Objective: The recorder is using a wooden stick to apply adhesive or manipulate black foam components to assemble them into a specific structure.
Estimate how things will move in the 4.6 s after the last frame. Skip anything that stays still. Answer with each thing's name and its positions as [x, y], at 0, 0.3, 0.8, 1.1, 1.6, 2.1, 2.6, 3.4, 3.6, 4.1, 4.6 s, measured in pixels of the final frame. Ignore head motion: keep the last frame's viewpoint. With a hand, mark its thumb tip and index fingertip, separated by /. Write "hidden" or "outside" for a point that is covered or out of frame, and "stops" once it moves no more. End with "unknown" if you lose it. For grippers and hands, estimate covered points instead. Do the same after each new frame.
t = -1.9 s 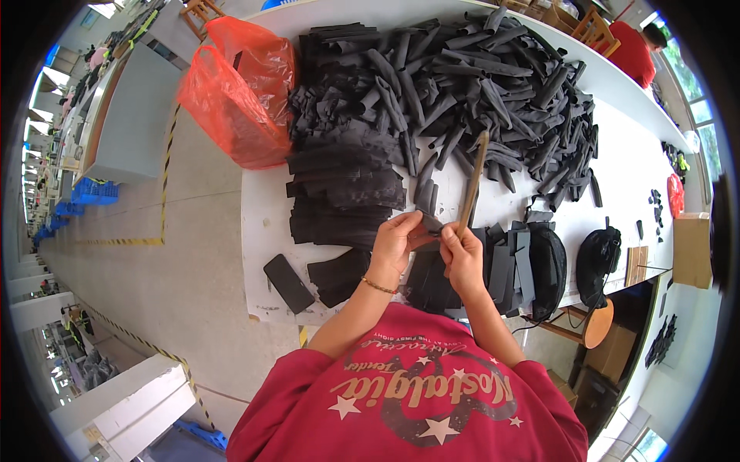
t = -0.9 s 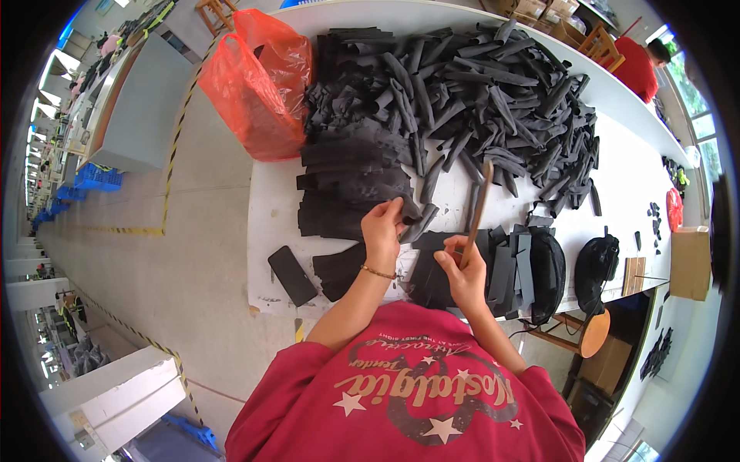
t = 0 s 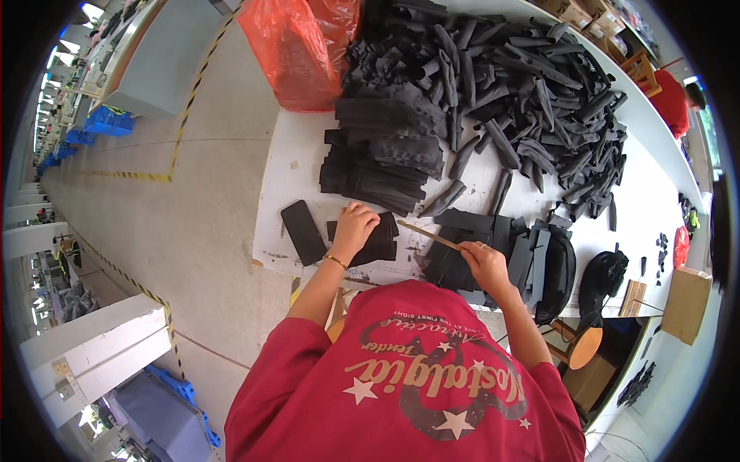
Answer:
wooden stick: [435, 237] [431, 237] [420, 238] [410, 239] [404, 247] [438, 248] [473, 220] [576, 134] [497, 161] [447, 237] [387, 205]
black fabric sleeve: [383, 224] [382, 224] [384, 227] [379, 224] [374, 221] [416, 220] [428, 229] [516, 170] hidden hidden hidden
black fabric sleeve: hidden hidden hidden hidden hidden hidden hidden [388, 232] [396, 234] [401, 228] [382, 210]
left hand: [378, 224]/[375, 221] [378, 218]/[375, 217] [385, 222]/[383, 221] [359, 215]/[337, 206] [356, 192]/[365, 198] [398, 187]/[413, 200] [391, 187]/[403, 195] [433, 250]/[427, 257] [405, 225]/[402, 223] [404, 222]/[405, 220] [387, 198]/[397, 198]
right hand: [465, 251]/[463, 245] [461, 250]/[459, 245] [446, 248]/[445, 242] [419, 245]/[419, 240] [418, 261]/[420, 261] [452, 270]/[456, 269] [446, 257]/[457, 241] [544, 147]/[539, 152] [515, 195]/[512, 194] [473, 247]/[472, 240] [415, 233]/[411, 225]

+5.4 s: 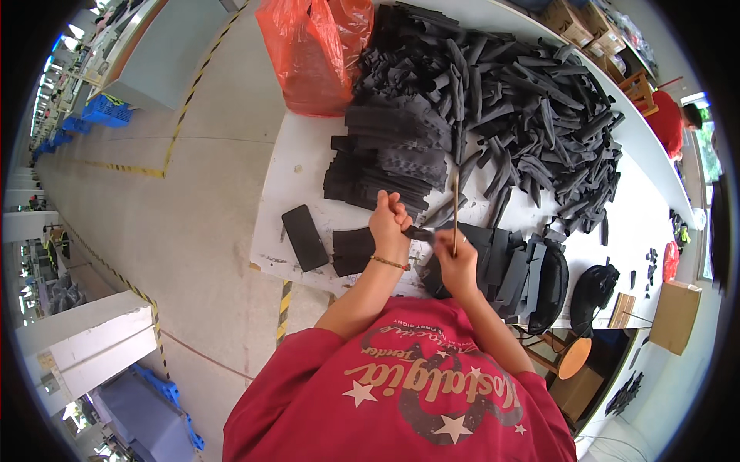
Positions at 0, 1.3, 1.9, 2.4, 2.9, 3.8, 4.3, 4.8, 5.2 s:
wooden stick: [456, 208] [433, 242] [385, 217] [412, 246] [409, 254] [438, 285] [435, 321] [450, 200] [444, 185]
black fabric sleeve: hidden [383, 230] [380, 224] [389, 217] [385, 221] [341, 186] [373, 185] [393, 211] [416, 228]
left hand: [380, 190]/[395, 197] [381, 228]/[380, 226] [387, 213]/[398, 216] [385, 195]/[394, 207] [374, 192]/[384, 205] [315, 177]/[333, 183] [355, 153]/[365, 162] [371, 179]/[378, 186] [388, 190]/[395, 198]
right hand: [431, 248]/[438, 240] [466, 255]/[465, 248] [408, 244]/[412, 244] [427, 266]/[431, 269] [427, 279]/[434, 281] [462, 319]/[465, 319] [472, 323]/[475, 322] [438, 257]/[440, 252] [430, 232]/[430, 237]

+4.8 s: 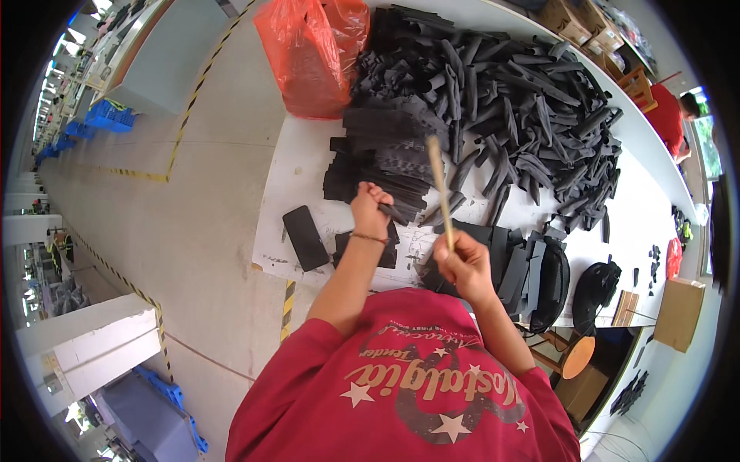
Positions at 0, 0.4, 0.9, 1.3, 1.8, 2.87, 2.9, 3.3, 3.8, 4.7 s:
wooden stick: [443, 196] [437, 182] [522, 156] [434, 252] [420, 245] [432, 282] [436, 279] [444, 191] [503, 144] [536, 136]
black fabric sleeve: [390, 210] [412, 226] [493, 199] [502, 220] stops
black fabric sleeve: hidden hidden [384, 234] [383, 236] [394, 243] [382, 231] [385, 230] [416, 226] [458, 215] hidden
left hand: [367, 179]/[375, 187] [384, 191]/[392, 197] [385, 235]/[380, 228] [379, 241]/[376, 239] [398, 236]/[396, 233] [348, 185]/[364, 189] [349, 185]/[365, 189] [390, 188]/[403, 192] [452, 229]/[451, 244] [401, 237]/[398, 237]
right hand: [433, 253]/[435, 249] [425, 229]/[426, 234] [520, 191]/[520, 187] [464, 262]/[462, 256] [446, 257]/[444, 248] [455, 306]/[461, 307] [457, 303]/[463, 304] [433, 232]/[436, 229] [480, 182]/[478, 186] [525, 162]/[520, 169]

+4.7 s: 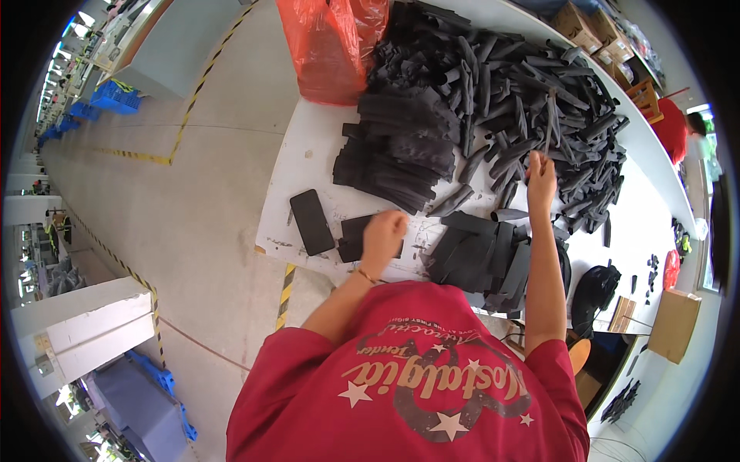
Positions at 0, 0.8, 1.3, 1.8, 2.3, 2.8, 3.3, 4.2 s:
wooden stick: [547, 134] [430, 222] [386, 206] [420, 250] [434, 268] [448, 256] [459, 187] [439, 230]
black fabric sleeve: hidden [406, 223] [391, 213] [389, 212] [394, 221] [418, 193] [421, 197] [500, 195]
left hand: [409, 225]/[406, 225] [418, 223]/[416, 219] [384, 192]/[396, 194] [364, 179]/[380, 181] [368, 183]/[379, 191] [401, 166]/[428, 185] [402, 166]/[411, 174] [388, 212]/[386, 208]
right hand: [535, 158]/[529, 166] [443, 235]/[440, 225] [418, 237]/[416, 231] [441, 276]/[444, 276] [457, 299]/[463, 300] [471, 288]/[472, 292] [457, 248]/[465, 239] [472, 247]/[472, 242]

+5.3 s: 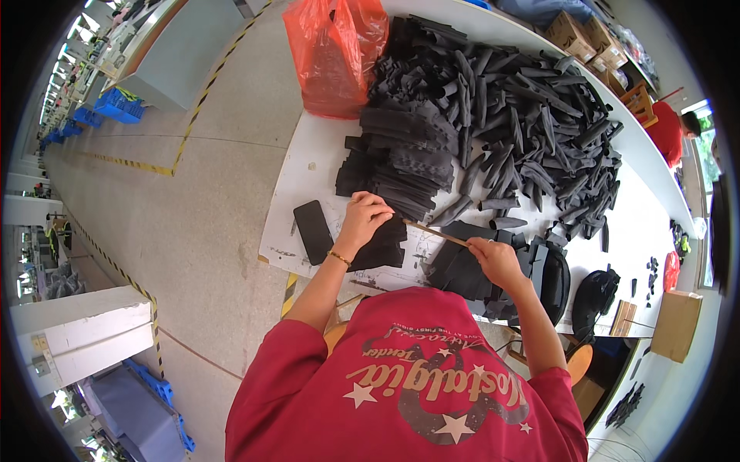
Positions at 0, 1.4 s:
wooden stick: [439, 233] [420, 236]
black fabric sleeve: [390, 223] [405, 206]
left hand: [391, 216]/[391, 212] [398, 180]/[404, 184]
right hand: [472, 249]/[471, 243] [424, 249]/[424, 247]

